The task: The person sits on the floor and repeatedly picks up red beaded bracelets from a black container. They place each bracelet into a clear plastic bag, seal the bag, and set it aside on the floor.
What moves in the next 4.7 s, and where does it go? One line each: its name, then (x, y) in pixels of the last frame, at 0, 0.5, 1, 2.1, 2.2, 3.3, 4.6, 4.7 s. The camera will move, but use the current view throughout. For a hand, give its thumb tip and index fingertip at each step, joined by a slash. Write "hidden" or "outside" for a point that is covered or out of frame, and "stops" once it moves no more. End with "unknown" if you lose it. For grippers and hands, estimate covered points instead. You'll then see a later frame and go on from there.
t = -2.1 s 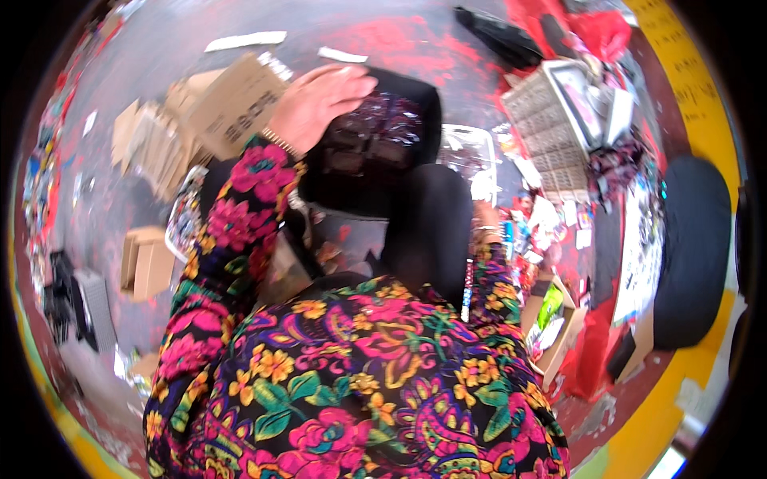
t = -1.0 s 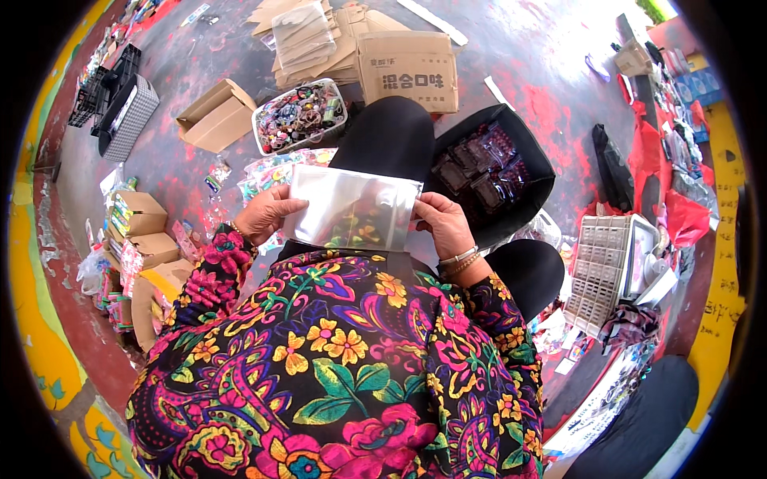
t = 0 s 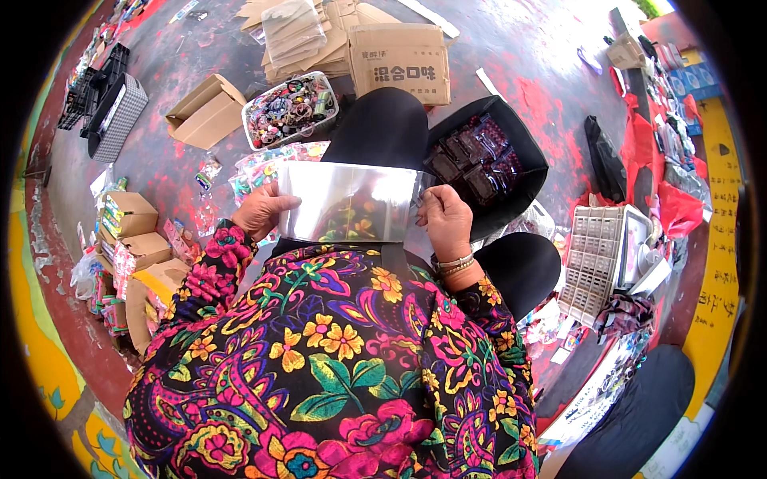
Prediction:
stack of clear plastic bags: (348, 204) (346, 204) (342, 204) (355, 230) stops
single clear plastic bag: (369, 206) (403, 209) (471, 176) (506, 113) (504, 114) (527, 162) (510, 177) (512, 175)
left hand: (297, 199)/(303, 185) (296, 200)/(304, 185) (293, 200)/(300, 186) (511, 85)/(518, 102) (509, 84)/(518, 96) (520, 172)/(548, 140) (516, 156)/(511, 164) (516, 156)/(513, 165)
right hand: (427, 196)/(427, 198) (460, 192)/(454, 195) (528, 198)/(522, 198) (493, 182)/(496, 168) (492, 183)/(495, 169) (547, 166)/(536, 160) (531, 176)/(523, 176) (534, 174)/(525, 175)

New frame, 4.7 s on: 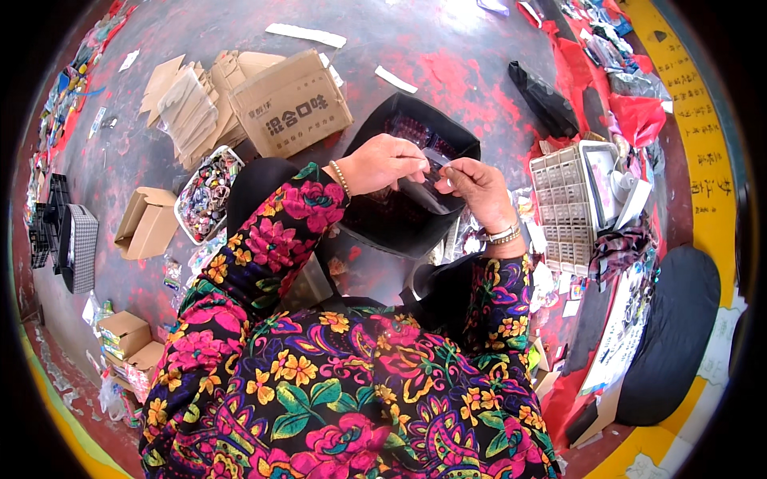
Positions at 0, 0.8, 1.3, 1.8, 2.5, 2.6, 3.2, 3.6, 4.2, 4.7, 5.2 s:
single clear plastic bag: (428, 182) (423, 180) (422, 173) (428, 172) (425, 167) (425, 168) (395, 118) (394, 120) (411, 183) (412, 185) (418, 168)
left hand: (422, 164)/(425, 171) (422, 164)/(429, 168) (418, 161)/(422, 168) (416, 162)/(429, 157) (418, 159)/(430, 155) (416, 158)/(428, 154) (406, 150)/(437, 141) (423, 174)/(456, 161) (428, 165)/(429, 156) (413, 155)/(421, 158) (414, 147)/(418, 151)
right hand: (449, 171)/(443, 175) (447, 172)/(441, 172) (443, 171)/(439, 169) (447, 170)/(448, 164) (440, 182)/(438, 176) (441, 183)/(439, 177) (466, 153)/(455, 141) (460, 142)/(448, 141) (446, 185)/(440, 177) (436, 177)/(430, 170) (435, 171)/(432, 166)

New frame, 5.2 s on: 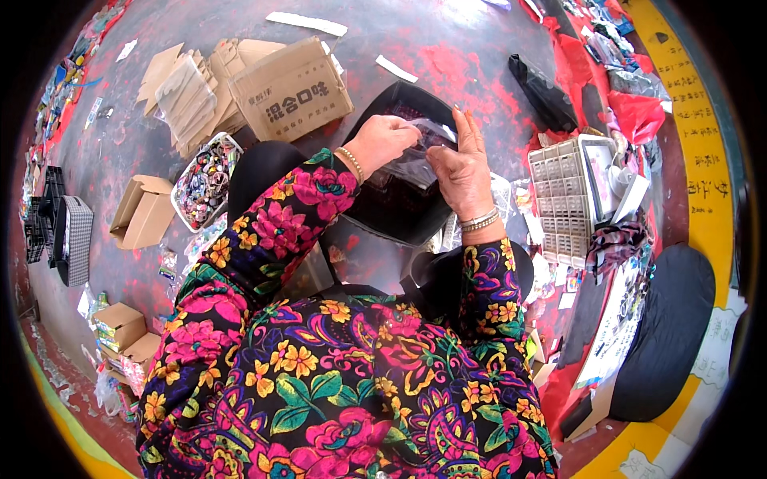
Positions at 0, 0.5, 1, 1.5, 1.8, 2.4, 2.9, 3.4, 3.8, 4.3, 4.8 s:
single clear plastic bag: (419, 153) (416, 141) (406, 119) (390, 99) (399, 101) (404, 114) (412, 122) (420, 113) (427, 110) (439, 133) (445, 130)
red beaded bracelet: hidden hidden hidden hidden hidden hidden (406, 206) (432, 144) (420, 153) (418, 170) (421, 176)
left hand: (415, 133)/(419, 137) (411, 115)/(415, 122) (388, 94)/(402, 100) (353, 95)/(371, 94) (360, 99)/(379, 101) (364, 108)/(383, 110) (384, 93)/(399, 96) (396, 102)/(419, 111) (402, 99)/(418, 108) (419, 118)/(430, 129) (424, 115)/(433, 120)
right hand: (436, 157)/(434, 152) (437, 148)/(441, 131) (408, 189)/(403, 186) (360, 232)/(348, 223) (359, 238)/(347, 230) (366, 236)/(372, 236) (409, 199)/(401, 196) (467, 147)/(448, 134) (428, 166)/(429, 142) (423, 168)/(426, 148) (424, 160)/(420, 159)

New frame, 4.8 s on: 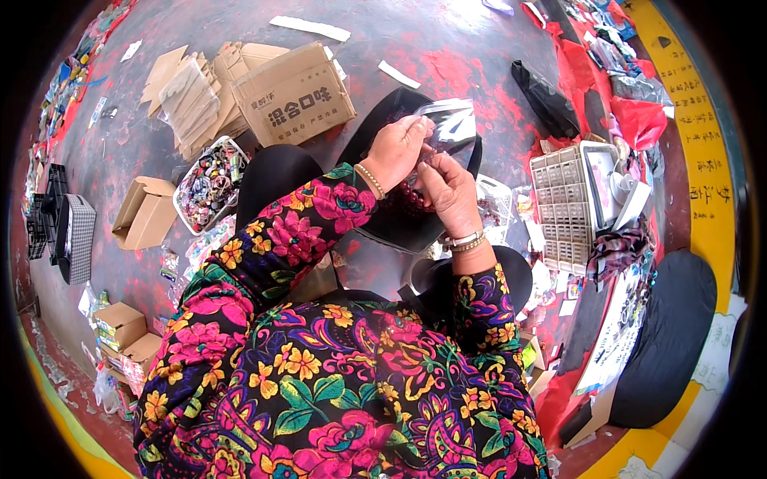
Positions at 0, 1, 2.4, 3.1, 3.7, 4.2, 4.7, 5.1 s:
single clear plastic bag: (443, 138) (420, 132) (406, 154) (417, 168) (435, 156) (446, 158) (447, 144) (453, 149)
red beaded bracelet: (419, 182) (430, 164) (450, 177) (447, 174) (436, 174) (445, 178) (443, 163) (457, 151)
left hand: (423, 123)/(432, 128) (402, 110)/(415, 118) (433, 170)/(444, 160) (441, 160)/(450, 165) (421, 117)/(443, 128) (438, 137)/(440, 135) (437, 141)/(445, 143) (434, 144)/(440, 152)
right hand: (422, 166)/(419, 166) (449, 164)/(446, 149) (460, 184)/(460, 169) (460, 180)/(462, 168) (458, 181)/(467, 153) (484, 153)/(469, 154) (482, 150)/(477, 149) (496, 151)/(489, 152)

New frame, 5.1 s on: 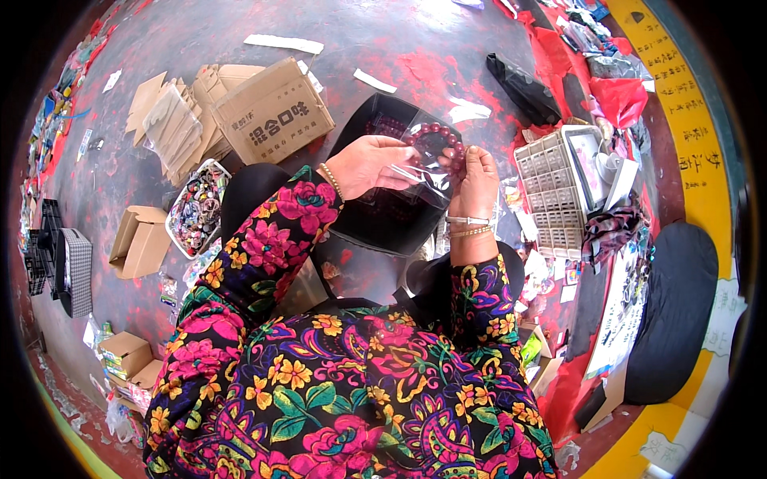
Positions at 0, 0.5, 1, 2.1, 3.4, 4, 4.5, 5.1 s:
single clear plastic bag: (429, 150) (432, 151) (429, 150) (413, 150) (408, 159) (409, 156) (406, 156) (394, 147)
red beaded bracelet: (434, 151) (440, 152) (432, 155) (417, 154) (409, 161) (415, 157) (406, 167) (397, 158)
left hand: (408, 147)/(416, 155) (408, 155)/(414, 157) (400, 147)/(407, 149) (394, 143)/(395, 141) (386, 147)/(391, 146) (392, 147)/(391, 149) (399, 138)/(409, 137) (384, 123)/(396, 118)
right hand: (474, 147)/(466, 148) (471, 147)/(467, 147) (469, 145)/(463, 146) (446, 152)/(442, 151) (440, 165)/(436, 165) (430, 158)/(426, 154) (428, 160)/(423, 154) (419, 171)/(415, 165)

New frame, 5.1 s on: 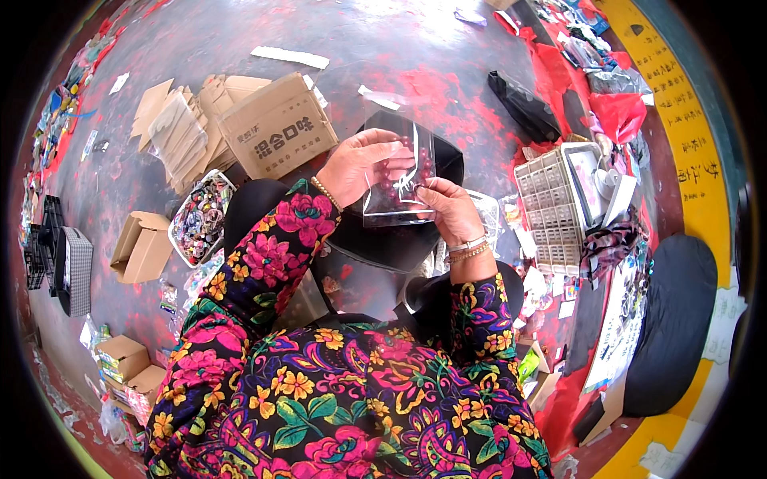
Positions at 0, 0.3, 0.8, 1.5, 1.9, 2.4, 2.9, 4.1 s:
single clear plastic bag: (399, 166) (393, 172) (395, 178) (398, 191) (398, 198) (404, 199) (405, 199) (400, 186)
red beaded bracelet: (401, 177) (392, 181) (399, 190) hidden hidden hidden hidden (395, 198)
left hand: (390, 142)/(402, 138) (380, 128)/(398, 127) (386, 132)/(403, 125) (419, 182)/(431, 177) (413, 188)/(419, 183) (413, 184)/(427, 177) (414, 185)/(429, 175) (394, 152)/(411, 150)
right hand: (422, 190)/(418, 184) (418, 203)/(414, 195) (415, 202)/(413, 191) (423, 181)/(421, 168) (416, 189)/(415, 173) (425, 181)/(424, 175) (431, 180)/(431, 178) (564, 229)/(564, 229)

